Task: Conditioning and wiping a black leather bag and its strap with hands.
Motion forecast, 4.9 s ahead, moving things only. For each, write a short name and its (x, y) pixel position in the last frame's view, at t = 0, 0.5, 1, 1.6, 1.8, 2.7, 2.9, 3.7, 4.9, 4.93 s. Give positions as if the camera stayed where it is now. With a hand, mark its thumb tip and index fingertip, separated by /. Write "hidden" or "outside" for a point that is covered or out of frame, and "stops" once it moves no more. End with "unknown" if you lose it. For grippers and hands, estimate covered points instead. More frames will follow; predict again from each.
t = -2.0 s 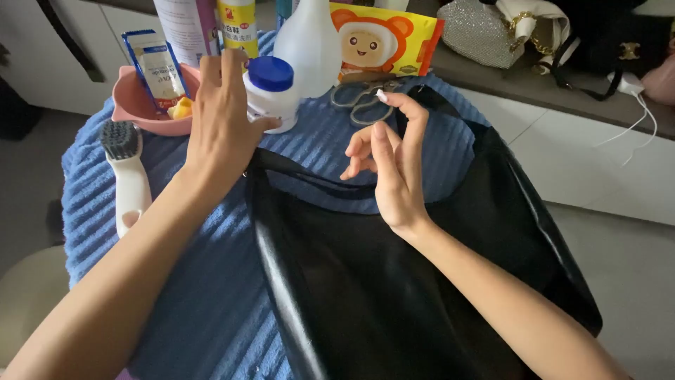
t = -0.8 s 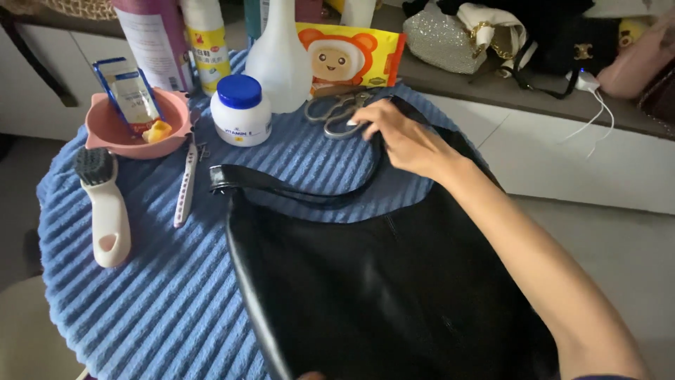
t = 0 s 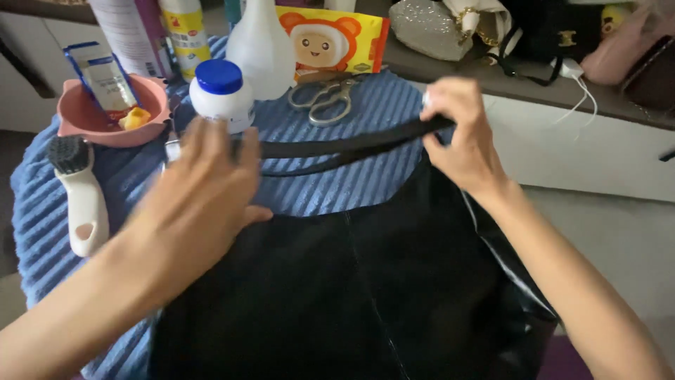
black leather shoulder bag: (364, 285) (358, 270) (342, 261) (338, 267) stops
left hand: (266, 220)/(254, 125) (269, 208)/(286, 179) (196, 166)/(213, 123) (151, 155)/(155, 144) (117, 159)/(153, 120) (147, 87)/(152, 82) (181, 114)/(183, 97) (177, 74)/(199, 97) (210, 104)/(197, 89) (216, 103)/(205, 87)
right hand: (423, 121)/(428, 117) (399, 165)/(394, 104) (384, 128)/(380, 92) (372, 127)/(385, 99) (372, 126)/(386, 98) (379, 125)/(388, 98) (381, 127)/(389, 97) (381, 132)/(390, 96) (458, 28)/outside (454, 32)/outside

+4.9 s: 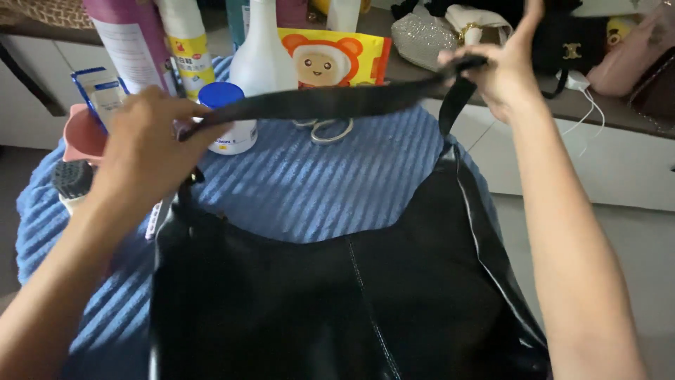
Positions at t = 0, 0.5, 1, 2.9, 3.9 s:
left hand: (221, 128)/(211, 112) (205, 108)/(203, 88) (179, 101)/(175, 81) (313, 301)/(305, 288) (234, 200)/(223, 189)
right hand: (460, 52)/outside (435, 120)/(496, 21) (455, 56)/(503, 21) (259, 177)/(249, 152) (254, 192)/(238, 161)

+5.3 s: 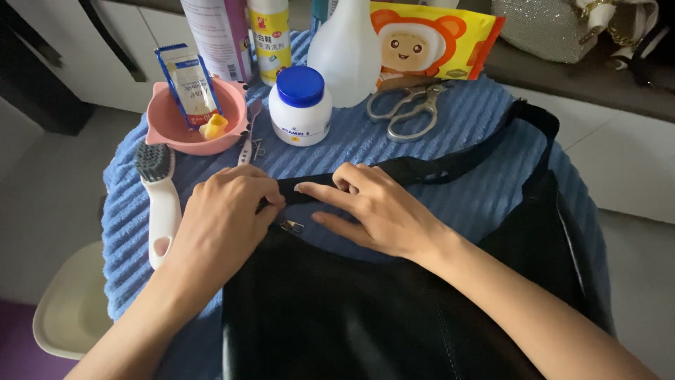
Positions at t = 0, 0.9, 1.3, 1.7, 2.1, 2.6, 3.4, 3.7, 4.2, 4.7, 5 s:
left hand: (272, 207)/(277, 202) (276, 208)/(278, 200) (276, 205)/(279, 204) (272, 208)/(274, 206) (272, 209)/(271, 205) (275, 208)/(267, 190) (278, 205)/(259, 184) (279, 205)/(262, 186) (285, 203)/(262, 183) (350, 249)/(364, 220) (397, 249)/(391, 205)
right hand: (316, 218)/(299, 188) (347, 188)/(329, 177) (380, 172)/(353, 165) (433, 164)/(408, 166) (428, 173)/(397, 168) (443, 151)/(423, 138) (425, 224)/(409, 195) (447, 217)/(440, 190) (476, 210)/(476, 172) (480, 173)/(471, 134) (470, 194)/(471, 144)

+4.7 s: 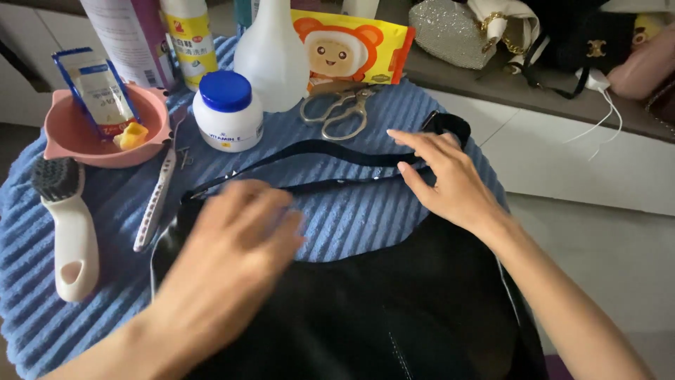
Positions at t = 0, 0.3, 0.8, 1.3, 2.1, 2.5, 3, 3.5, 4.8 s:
left hand: (287, 249)/(299, 220) (337, 246)/(327, 204) (373, 249)/(327, 198) (372, 248)/(325, 196) (368, 248)/(326, 193) (369, 244)/(325, 183) (219, 219)/(202, 213) (242, 240)/(216, 219) (239, 261)/(221, 211)
right hand: (403, 168)/(392, 134) (397, 188)/(392, 142) (397, 199)/(388, 163) (405, 202)/(386, 175) (423, 177)/(417, 176) (397, 160)/(395, 162) (266, 177)/(240, 143) (244, 224)/(224, 186) (223, 208)/(250, 212)

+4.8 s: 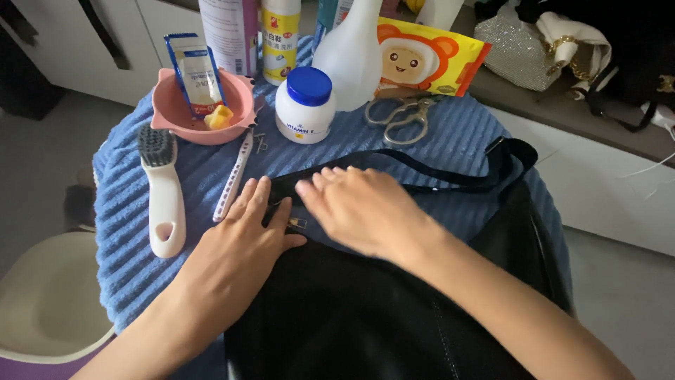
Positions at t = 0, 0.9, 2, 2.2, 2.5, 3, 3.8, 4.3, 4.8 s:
left hand: (299, 245)/(287, 196) (294, 248)/(287, 198) (295, 249)/(287, 200) (294, 250)/(289, 199) (295, 252)/(290, 202) (284, 253)/(292, 204) (288, 256)/(291, 202) (287, 253)/(292, 204) (282, 249)/(281, 200)
right hand: (297, 192)/(313, 200) (297, 192)/(290, 181) (313, 189)/(333, 180) (317, 188)/(316, 195) (324, 189)/(331, 185) (368, 174)/(376, 159) (330, 204)/(336, 195) (304, 216)/(302, 189) (298, 254)/(294, 202)

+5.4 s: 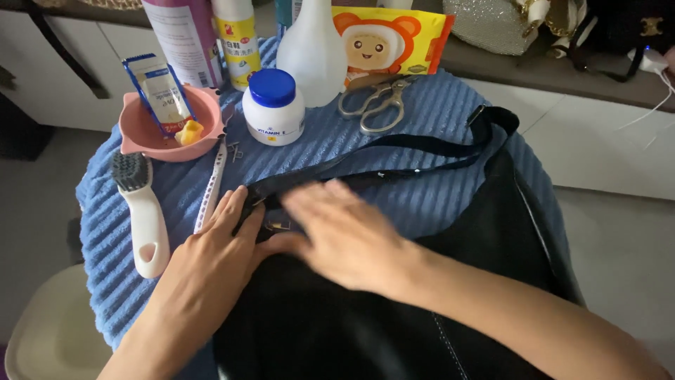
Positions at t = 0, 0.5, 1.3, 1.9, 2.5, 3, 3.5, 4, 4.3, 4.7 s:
right hand: (271, 244)/(289, 193) (324, 231)/(357, 182) (358, 228)/(367, 181) (361, 210)/(364, 189) (289, 234)/(300, 210) (257, 214)/(260, 189) (304, 195)/(351, 175) (345, 172)/(397, 154) (305, 213)/(314, 169) (319, 219)/(329, 168)

